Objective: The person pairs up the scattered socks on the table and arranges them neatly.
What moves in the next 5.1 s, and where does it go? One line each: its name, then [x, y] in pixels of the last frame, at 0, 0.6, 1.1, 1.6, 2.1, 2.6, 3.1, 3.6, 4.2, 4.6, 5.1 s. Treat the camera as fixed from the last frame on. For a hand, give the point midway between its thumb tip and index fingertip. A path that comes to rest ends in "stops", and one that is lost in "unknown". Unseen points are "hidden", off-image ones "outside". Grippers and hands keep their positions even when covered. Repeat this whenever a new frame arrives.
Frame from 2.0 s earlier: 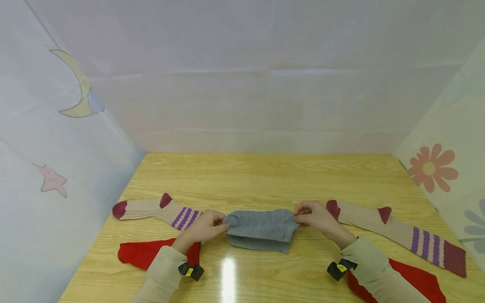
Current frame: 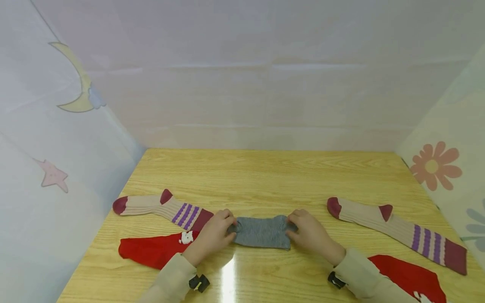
gray ankle sock: [261, 231] [262, 232] [262, 231] [262, 231] [263, 230] [264, 228] [264, 226] [265, 226] [265, 224] [265, 222] [264, 219]
right hand: [292, 230] [290, 237] [290, 235] [293, 232] [294, 231] [295, 229] [295, 228] [296, 227] [301, 227] [302, 223] [302, 220]

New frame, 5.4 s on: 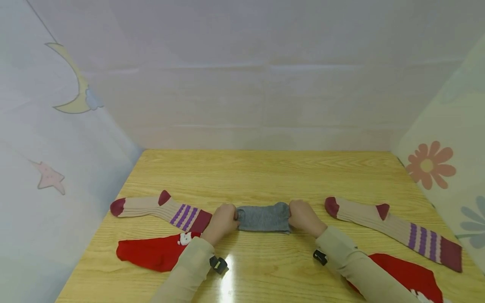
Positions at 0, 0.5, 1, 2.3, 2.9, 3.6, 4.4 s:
gray ankle sock: [263, 217] [263, 215] [264, 212] [264, 205] [264, 202] [265, 199] [266, 196]
left hand: [239, 223] [242, 221] [243, 218] [242, 211] [242, 207] [242, 203] [243, 200]
right hand: [300, 218] [300, 215] [300, 213] [299, 206] [300, 202] [299, 199] [298, 196]

